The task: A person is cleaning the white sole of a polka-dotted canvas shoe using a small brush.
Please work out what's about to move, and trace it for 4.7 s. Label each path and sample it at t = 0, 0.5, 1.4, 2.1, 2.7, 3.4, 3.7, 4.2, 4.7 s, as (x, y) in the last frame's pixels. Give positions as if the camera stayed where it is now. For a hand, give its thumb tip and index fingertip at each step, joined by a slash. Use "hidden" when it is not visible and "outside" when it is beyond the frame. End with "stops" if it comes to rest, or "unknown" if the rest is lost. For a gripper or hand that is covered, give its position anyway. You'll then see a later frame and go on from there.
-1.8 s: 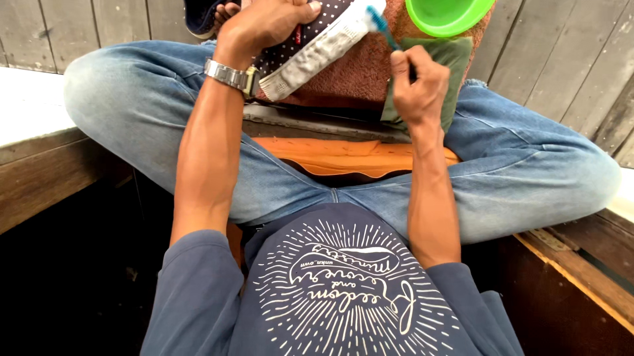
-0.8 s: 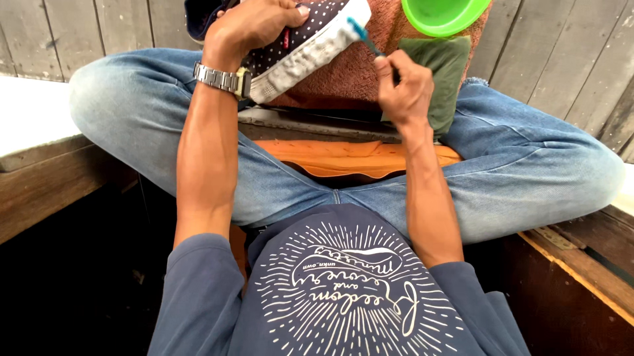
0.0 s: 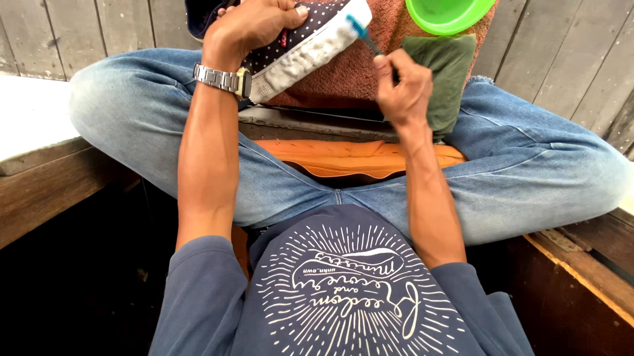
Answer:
blue toothbrush: (373, 47) (380, 43) (368, 48) (383, 35) (378, 36) (382, 34) (383, 32) (380, 33) (377, 35)
left hand: (302, 13)/(284, 30) (303, 12)/(287, 31) (301, 15)/(274, 24) stops
right hand: (378, 57)/(385, 73) (383, 53)/(388, 74) (372, 57)/(382, 76) (383, 41)/(391, 69) (381, 43)/(389, 68) (386, 42)/(396, 70) (386, 41)/(397, 69) (383, 42)/(393, 70) (382, 45)/(393, 70)

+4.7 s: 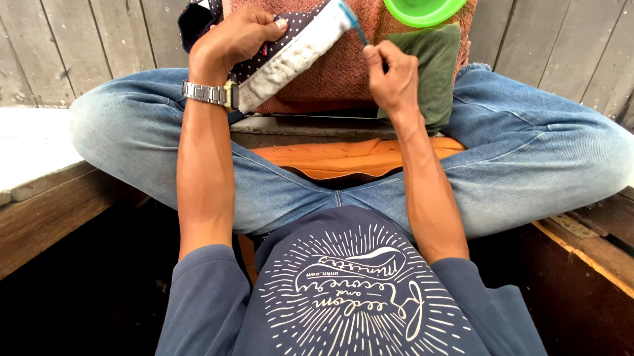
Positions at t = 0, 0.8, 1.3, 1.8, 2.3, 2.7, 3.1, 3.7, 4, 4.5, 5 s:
blue toothbrush: (362, 37) (363, 37) (361, 45) (379, 28) (363, 40) (367, 39) (368, 38) (360, 45) (363, 39) (365, 40) (372, 33)
right hand: (368, 46)/(381, 69) (368, 46)/(378, 69) (366, 54)/(374, 71) (383, 41)/(382, 71) (367, 52)/(365, 79) (372, 44)/(370, 75) (375, 49)/(386, 72) (366, 53)/(376, 73) (369, 48)/(382, 73) (369, 47)/(384, 71) (377, 41)/(388, 67)

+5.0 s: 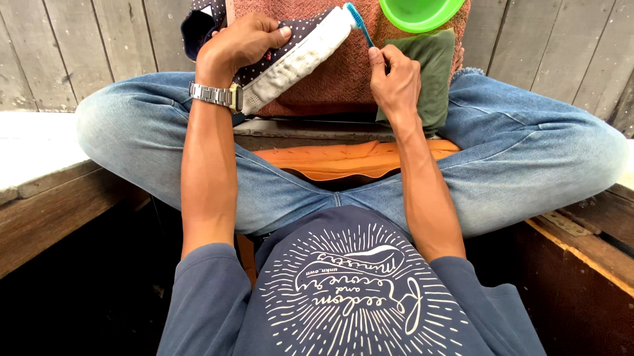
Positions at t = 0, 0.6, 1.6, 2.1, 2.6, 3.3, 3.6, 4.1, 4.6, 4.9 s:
polka-dotted canvas shoe: (288, 55) (289, 56) (289, 55) (287, 54) (294, 53) (300, 52) stops
blue toothbrush: (369, 39) (373, 37) (358, 42) (357, 44) (369, 37) (369, 43) (361, 46) (354, 56) (345, 64) (348, 57)
left hand: (290, 32)/(261, 42) (289, 32)/(261, 43) (290, 31)/(262, 44) (285, 30)/(260, 41) (291, 27)/(269, 43) (299, 23)/(279, 39) (297, 22)/(276, 36) (301, 22)/(287, 40) (304, 22)/(294, 45) (303, 24)/(287, 47)
right hand: (374, 46)/(384, 71) (375, 45)/(381, 63) (363, 53)/(374, 78) (360, 54)/(370, 72) (373, 46)/(381, 66) (373, 50)/(384, 68) (365, 54)/(380, 70) (358, 64)/(372, 78) (352, 74)/(366, 87) (354, 67)/(370, 80)

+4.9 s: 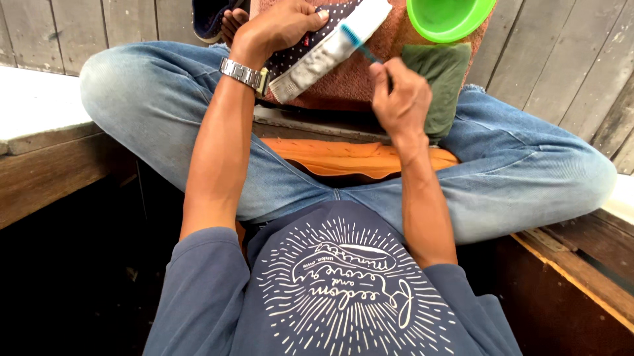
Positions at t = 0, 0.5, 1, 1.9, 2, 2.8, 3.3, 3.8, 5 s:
polka-dotted canvas shoe: (322, 44) (325, 41) (328, 40) (323, 40) (325, 38) (332, 31) (331, 19) (334, 17) (339, 18)
blue toothbrush: (369, 55) (369, 68) (380, 56) (367, 69) (363, 72) (385, 59) (365, 65) (360, 71) (353, 75)
left hand: (326, 16)/(308, 35) (331, 14)/(305, 28) (333, 13)/(315, 34) (318, 20)/(325, 17) (310, 22)/(297, 37) (307, 0)/(300, 14) outside outside outside
right hand: (374, 66)/(387, 81) (371, 78)/(382, 92) (383, 66)/(392, 80) (372, 79)/(381, 91) (365, 83)/(375, 93) (387, 72)/(387, 98) (364, 80)/(366, 100) (360, 87)/(362, 106) (355, 94)/(358, 114)

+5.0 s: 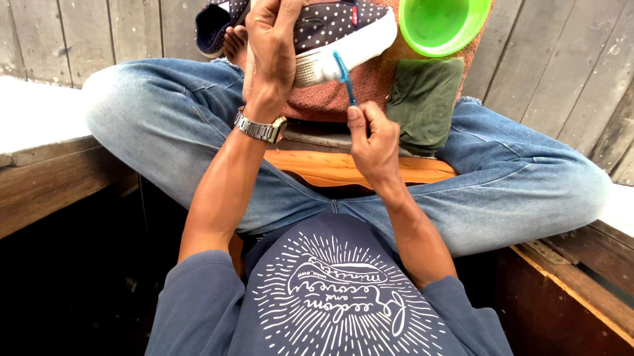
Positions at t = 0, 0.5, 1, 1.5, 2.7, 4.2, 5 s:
polka-dotted canvas shoe: (335, 37) (338, 39) (337, 41) (339, 41) (341, 46) (342, 48) (341, 42)
blue toothbrush: (350, 91) (357, 91) (363, 90) (361, 90) (371, 98) (378, 97) (341, 114)
left hand: outside/(307, 13) outside/(302, 22) outside/(308, 19) outside/(309, 23) (307, 6)/(317, 22) (294, 8)/(317, 20) (285, 18)/outside
right hand: (352, 109)/(356, 129) (359, 107)/(363, 125) (366, 100)/(369, 118) (365, 101)/(373, 118) (374, 103)/(384, 116) (381, 101)/(394, 115) (354, 128)/(359, 130)

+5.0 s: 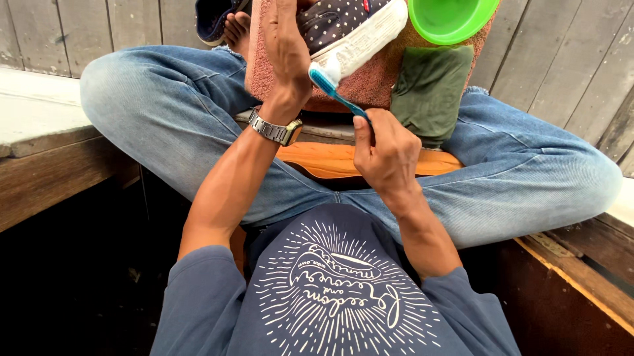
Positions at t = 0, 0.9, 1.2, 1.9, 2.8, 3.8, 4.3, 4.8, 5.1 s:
polka-dotted canvas shoe: (349, 29) (352, 31) (347, 29) (348, 28) (352, 30) (354, 31) (356, 37) stops
blue toothbrush: (349, 104) (369, 96) (365, 96) (373, 90) (366, 92) (362, 96) (373, 97) (380, 103) (380, 104)
left hand: (292, 3)/outside outside/(296, 26) outside/(293, 26) outside/(301, 4) outside/(307, 12) outside/(310, 8) outside/(315, 15) (305, 1)/(317, 18) (305, 4)/(321, 18)
right hand: (361, 118)/(366, 121) (377, 110)/(382, 123) (372, 110)/(378, 123) (379, 107)/(380, 114) (376, 110)/(381, 118) (372, 113)/(378, 123) (380, 111)/(388, 124) (393, 113)/(398, 122) (393, 112)/(397, 119)

